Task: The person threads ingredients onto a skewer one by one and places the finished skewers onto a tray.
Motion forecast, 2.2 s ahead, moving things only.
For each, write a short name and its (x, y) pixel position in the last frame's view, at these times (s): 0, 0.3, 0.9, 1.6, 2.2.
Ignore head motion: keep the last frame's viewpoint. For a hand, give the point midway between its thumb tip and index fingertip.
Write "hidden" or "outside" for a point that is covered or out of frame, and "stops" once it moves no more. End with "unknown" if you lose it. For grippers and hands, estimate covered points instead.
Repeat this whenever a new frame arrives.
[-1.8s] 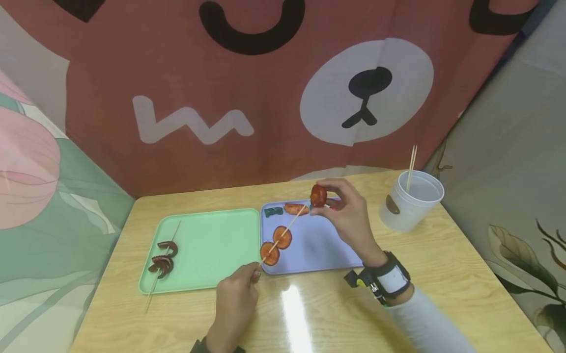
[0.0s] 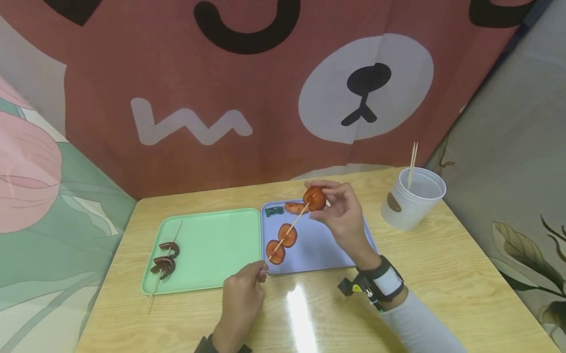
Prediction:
bamboo skewer: (285, 237) (286, 229) (233, 240) (185, 256) (185, 258)
round orange-brown mushroom: (275, 252) (274, 248) (229, 250) (183, 266) (183, 268)
round orange-brown mushroom: (287, 235) (286, 231) (238, 232) (189, 250) (189, 252)
round orange-brown mushroom: (315, 198) (304, 208) (248, 214) (194, 234) (193, 236)
left hand: (266, 268) (265, 265) (222, 269) (178, 290) (177, 295)
right hand: (319, 202) (309, 214) (323, 199) (386, 187) (421, 154)

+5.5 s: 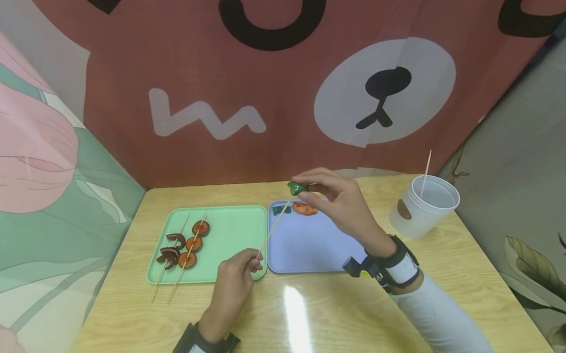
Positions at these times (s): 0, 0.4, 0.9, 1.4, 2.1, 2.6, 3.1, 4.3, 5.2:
bamboo skewer: (273, 227) (273, 228) (274, 228) (274, 228) (277, 225) (274, 228) (273, 214) (246, 224) (256, 221)
green pepper piece: (297, 187) (295, 189) (294, 190) (295, 191) (295, 196) (284, 202) (264, 229) (234, 254) (243, 253)
orange chicken wing: (304, 209) (304, 209) (304, 209) (304, 209) (304, 209) (304, 209) (304, 209) (297, 206) (301, 187)
left hand: (262, 260) (261, 260) (258, 259) (257, 257) (258, 260) (258, 261) (257, 254) (237, 266) (246, 265)
right hand: (300, 190) (297, 192) (295, 193) (296, 193) (294, 198) (286, 205) (265, 232) (299, 205) (300, 190)

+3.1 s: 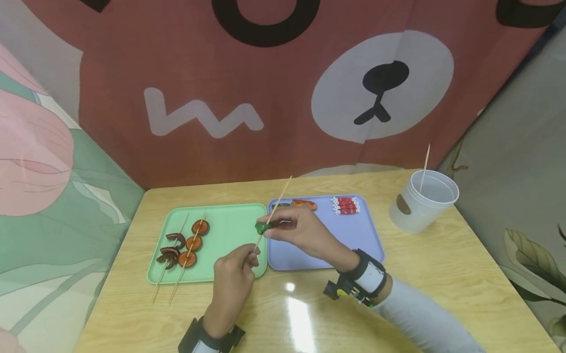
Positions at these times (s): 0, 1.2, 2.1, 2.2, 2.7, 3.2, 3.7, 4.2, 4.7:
bamboo skewer: (272, 213) (245, 223) (255, 220) (262, 222) (272, 221) (272, 221) (271, 220) (269, 224) (265, 225)
green pepper piece: (263, 227) (234, 254) (243, 252) (249, 252) (258, 253) (258, 254) (257, 255) (258, 257) (255, 252)
orange chicken wing: (304, 205) (296, 203) (299, 185) (297, 180) (297, 167) (296, 167) (292, 172) (279, 189) (269, 203)
left hand: (257, 252) (237, 264) (246, 264) (251, 264) (259, 265) (260, 267) (259, 267) (259, 269) (256, 264)
right hand: (264, 231) (298, 202) (299, 187) (298, 175) (298, 158) (297, 158) (290, 167) (278, 188) (267, 201)

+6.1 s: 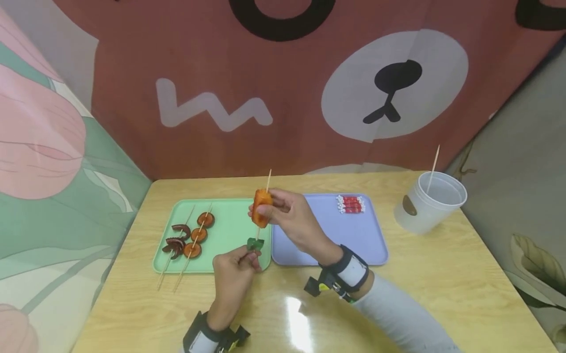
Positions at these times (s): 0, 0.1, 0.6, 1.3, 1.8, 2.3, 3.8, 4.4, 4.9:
bamboo skewer: (262, 214) (262, 213) (263, 222) (263, 221) (263, 214) (242, 213) (266, 222) (263, 220) (254, 222)
green pepper piece: (255, 244) (255, 244) (257, 249) (255, 250) (255, 244) (240, 243) (256, 252) (254, 250) (248, 252)
orange chicken wing: (262, 208) (262, 207) (264, 215) (264, 215) (264, 208) (242, 203) (267, 215) (263, 211) (255, 215)
green pepper piece: (287, 204) (287, 204) (287, 204) (287, 204) (285, 203) (284, 203) (278, 174) (266, 184) (254, 191)
left hand: (259, 256) (258, 257) (259, 260) (256, 260) (256, 255) (247, 255) (259, 265) (257, 265) (253, 267)
right hand: (256, 204) (256, 206) (258, 213) (258, 212) (260, 202) (289, 201) (283, 179) (272, 185) (259, 192)

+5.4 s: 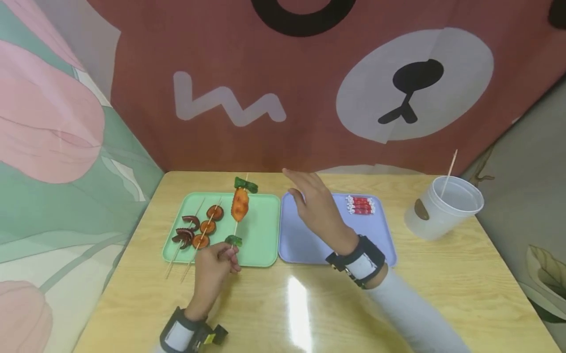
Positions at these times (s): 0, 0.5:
bamboo skewer: (238, 217) (225, 234)
green pepper piece: (233, 240) (222, 244)
orange chicken wing: (240, 204) (229, 218)
green pepper piece: (246, 184) (234, 205)
left hand: (237, 255) (222, 256)
right hand: (289, 182) (321, 196)

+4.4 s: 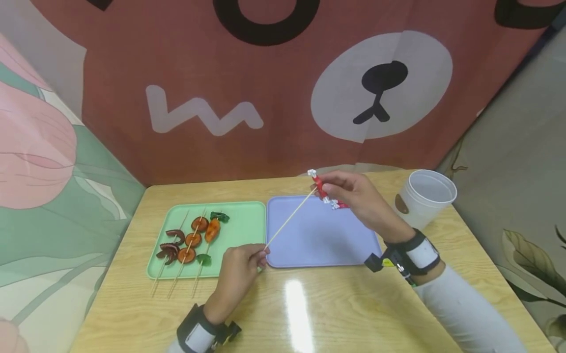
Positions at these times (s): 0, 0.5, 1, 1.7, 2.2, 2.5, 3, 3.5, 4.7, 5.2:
bamboo skewer: (290, 218) (285, 222) (293, 198) (264, 213) (255, 223) (258, 222) (276, 224) (283, 226) stops
red and white crab stick: (319, 186) (310, 190) (278, 216) (256, 233) (247, 243) (250, 242) (262, 245) (268, 246) stops
red and white crab stick: hidden hidden (343, 198) (340, 198) (343, 200) (342, 200) (324, 183) (305, 193) (303, 192) (299, 192)
left hand: (268, 252) (268, 252) (276, 238) (254, 254) (245, 265) (247, 263) (257, 266) stops
right hand: (320, 185) (312, 193) (281, 217) (337, 200) (352, 205) (351, 206) (326, 186) (307, 196) (303, 196) (299, 196)

